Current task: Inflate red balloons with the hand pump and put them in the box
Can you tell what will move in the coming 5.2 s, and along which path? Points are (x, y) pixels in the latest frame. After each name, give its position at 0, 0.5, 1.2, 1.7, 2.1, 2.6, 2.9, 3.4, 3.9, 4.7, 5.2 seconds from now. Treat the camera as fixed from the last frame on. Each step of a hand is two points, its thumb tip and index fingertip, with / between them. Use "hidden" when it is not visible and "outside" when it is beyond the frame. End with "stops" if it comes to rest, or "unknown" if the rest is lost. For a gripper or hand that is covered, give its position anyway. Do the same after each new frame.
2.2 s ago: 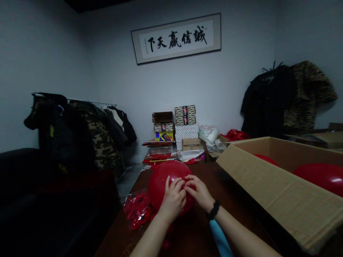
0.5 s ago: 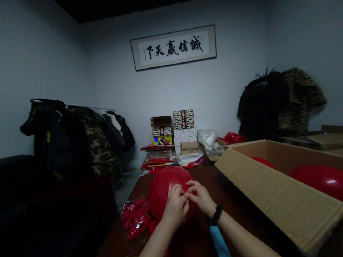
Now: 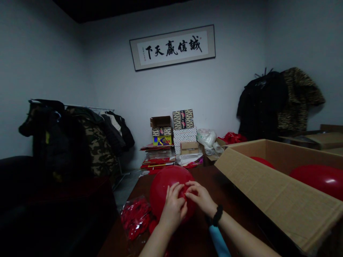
inflated red balloon: (173, 193) (171, 194) (177, 195) (187, 196) (188, 197) (187, 195) (194, 193) (195, 194) (193, 196) (182, 195) (190, 197)
left hand: (183, 203)/(187, 205) (183, 203)/(189, 203) (187, 206)/(192, 207) (185, 208)/(188, 215) (186, 206)/(188, 213) (184, 203)/(186, 207) (182, 201)/(187, 201) (177, 198)/(179, 202) (177, 200)/(181, 201) (177, 202)/(180, 205) (175, 206)/(177, 207)
right hand: (186, 194)/(187, 196) (186, 198)/(186, 200) (187, 198)/(181, 192) (183, 193)/(180, 190) (184, 194)/(182, 188) (184, 201)/(183, 190) (185, 206)/(180, 197) (182, 201)/(180, 202) (183, 203)/(179, 196) (180, 203)/(178, 202) (179, 206)/(177, 206)

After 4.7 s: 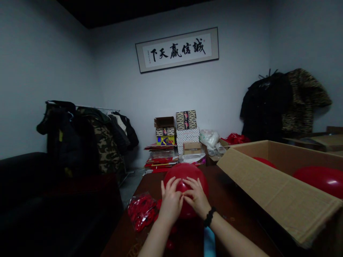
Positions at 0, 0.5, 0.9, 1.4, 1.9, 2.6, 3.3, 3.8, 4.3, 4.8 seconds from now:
inflated red balloon: (185, 190) (193, 191) (194, 191) (194, 192) (175, 198) (179, 195) (180, 193) (171, 197) (175, 196) (187, 195)
left hand: (181, 196)/(184, 199) (179, 199)/(181, 200) (177, 200)/(179, 203) (177, 199)/(179, 201) (167, 192)/(166, 196) (170, 191)/(175, 193) (178, 204)/(180, 200) (179, 200)/(183, 198) (176, 197)/(178, 197) (181, 198)/(184, 198)
right hand: (183, 197)/(182, 196) (183, 199)/(181, 199) (182, 201)/(180, 202) (181, 201)/(178, 202) (183, 197)/(180, 197) (181, 196)/(180, 196) (179, 203)/(177, 203) (179, 197)/(180, 199) (185, 199)/(186, 199) (189, 187)/(187, 186)

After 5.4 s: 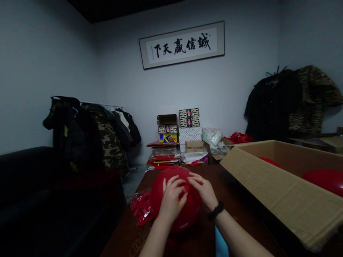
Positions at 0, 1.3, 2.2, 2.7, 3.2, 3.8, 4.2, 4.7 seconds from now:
inflated red balloon: (176, 198) (198, 190) (181, 199) (187, 198) (192, 197) (184, 200) (174, 200) (202, 186)
left hand: (185, 194)/(188, 194) (180, 191)/(182, 193) (181, 192)/(184, 193) (181, 189)/(183, 191) (183, 189)/(184, 191) (184, 191)/(186, 191) (189, 194)/(193, 192) (191, 186)/(189, 173)
right hand: (189, 181)/(188, 180) (188, 192)/(185, 192) (188, 192)/(187, 192) (187, 192)/(184, 191) (189, 192)/(186, 191) (194, 193)/(190, 189) (193, 196)/(188, 188) (216, 176)/(214, 174)

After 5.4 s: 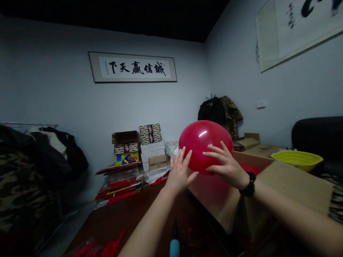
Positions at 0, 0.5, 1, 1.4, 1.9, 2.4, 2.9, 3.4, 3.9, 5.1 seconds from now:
inflated red balloon: (205, 147) (221, 153) (227, 158) (221, 158) stops
blue hand pump with black nozzle: (175, 243) (175, 243) (175, 243) (175, 243) (175, 243) (175, 243) (175, 243) outside outside outside
left hand: (197, 172)/(192, 152) (222, 177)/(222, 155) unknown
right hand: (211, 171)/(208, 171) (237, 174)/(235, 175) (247, 174)/(240, 167) (244, 164)/(241, 155) (231, 175)/(226, 162) (196, 232)/(189, 211) outside/(172, 244) outside/(170, 245) outside/(170, 247) outside

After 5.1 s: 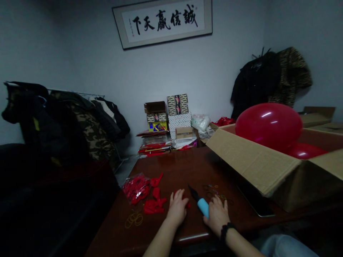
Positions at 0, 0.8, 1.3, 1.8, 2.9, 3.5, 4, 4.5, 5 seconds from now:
blue hand pump with black nozzle: (204, 208) (215, 227) (209, 221) (204, 215) (200, 216) (203, 218) (203, 218) (202, 215) (200, 214)
deflated red balloon: (187, 204) (186, 201) (184, 202) (177, 190) (175, 191) (178, 192) (179, 191) (180, 190) (177, 189)
left hand: (184, 208)/(189, 203) (186, 203)/(189, 202) (188, 204)/(191, 205) (178, 194)/(179, 194) (180, 194)/(184, 194) (179, 201)/(180, 196) (185, 199)/(184, 198) (184, 196)/(182, 193) (179, 191)/(182, 194)
right hand: (208, 216)/(209, 206) (225, 240)/(220, 227) (217, 232)/(213, 221) (211, 226)/(208, 214) (207, 228)/(205, 217) (211, 231)/(209, 219) (210, 230)/(207, 217) (207, 227)/(206, 216) (206, 225)/(204, 214)

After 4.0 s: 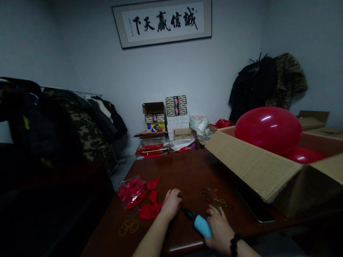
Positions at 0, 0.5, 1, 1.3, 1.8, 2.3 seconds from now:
blue hand pump with black nozzle: (202, 225) (201, 222) (199, 220) (196, 221) (186, 202) (183, 205)
deflated red balloon: (177, 196) (179, 194) (175, 193) (175, 193) (172, 176) (175, 182)
left hand: (183, 204)/(182, 204) (182, 201)/(180, 199) (177, 196)/(180, 199) (178, 195)/(181, 193) (176, 177)/(178, 179) (177, 185)/(178, 186)
right hand: (209, 238)/(206, 224) (207, 235)/(205, 222) (205, 233)/(203, 220) (202, 234)/(201, 223) (188, 207)/(189, 202) (185, 208)/(188, 207)

